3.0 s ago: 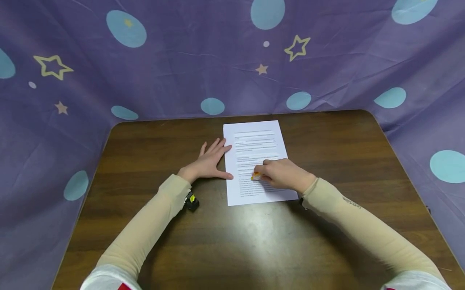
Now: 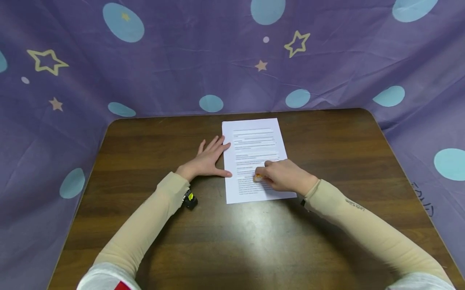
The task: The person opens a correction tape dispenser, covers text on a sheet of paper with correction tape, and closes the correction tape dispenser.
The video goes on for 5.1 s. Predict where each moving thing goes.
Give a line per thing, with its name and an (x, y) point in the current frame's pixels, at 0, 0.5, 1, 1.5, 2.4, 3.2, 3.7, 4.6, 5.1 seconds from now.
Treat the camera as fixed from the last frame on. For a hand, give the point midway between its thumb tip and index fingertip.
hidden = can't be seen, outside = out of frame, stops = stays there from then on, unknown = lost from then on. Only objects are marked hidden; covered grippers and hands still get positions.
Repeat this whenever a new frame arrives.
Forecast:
orange and clear correction tape dispenser: (259, 177) (256, 178) (270, 176) (285, 175) (289, 175) (255, 177) (242, 180) (246, 181) (254, 180)
right hand: (257, 178) (256, 180) (268, 178) (281, 177) (286, 176) (254, 179) (240, 182) (246, 181) (254, 181)

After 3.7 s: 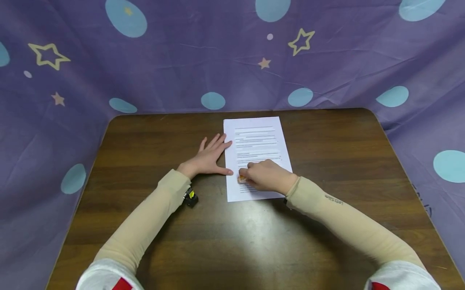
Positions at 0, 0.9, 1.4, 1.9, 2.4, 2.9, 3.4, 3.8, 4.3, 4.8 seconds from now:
orange and clear correction tape dispenser: (243, 179) (247, 179) (256, 179) (263, 178) (272, 177) (280, 177) (289, 176) (291, 176) stops
right hand: (241, 181) (247, 180) (255, 180) (263, 178) (272, 177) (279, 177) (285, 177) (288, 177) stops

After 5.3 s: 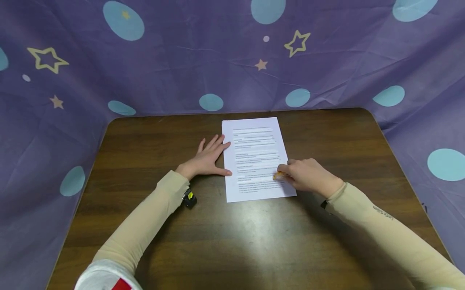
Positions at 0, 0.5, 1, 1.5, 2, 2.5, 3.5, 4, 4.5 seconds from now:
orange and clear correction tape dispenser: (279, 176) (268, 179) (266, 182) (266, 182) (276, 181) (285, 181) (288, 179) (269, 184) (260, 188)
right hand: (278, 176) (268, 180) (265, 183) (267, 183) (275, 182) (282, 182) (287, 181) (269, 185) (260, 189)

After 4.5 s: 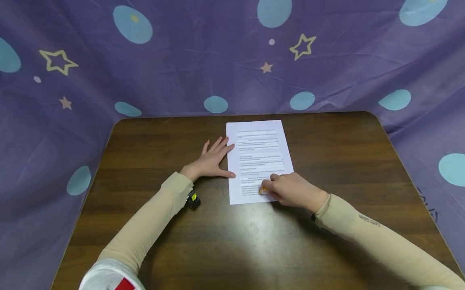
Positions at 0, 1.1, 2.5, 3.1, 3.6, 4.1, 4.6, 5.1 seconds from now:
orange and clear correction tape dispenser: (264, 190) (251, 193) (271, 191) (278, 182) (276, 166) (269, 159) (271, 158) (272, 160)
right hand: (264, 192) (252, 194) (272, 192) (275, 185) (271, 170) (261, 162) (264, 162) (267, 163)

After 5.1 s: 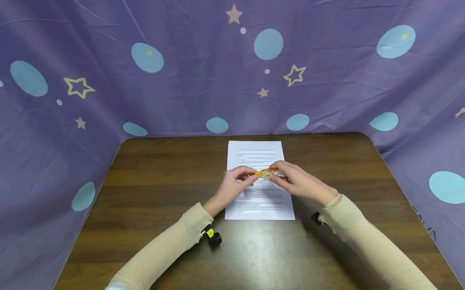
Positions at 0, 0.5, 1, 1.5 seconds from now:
orange and clear correction tape dispenser: (270, 174) (270, 177) (274, 175) (308, 154)
left hand: (253, 176) (253, 178) (246, 180) (237, 183)
right hand: (264, 177) (263, 178) (267, 176) (302, 157)

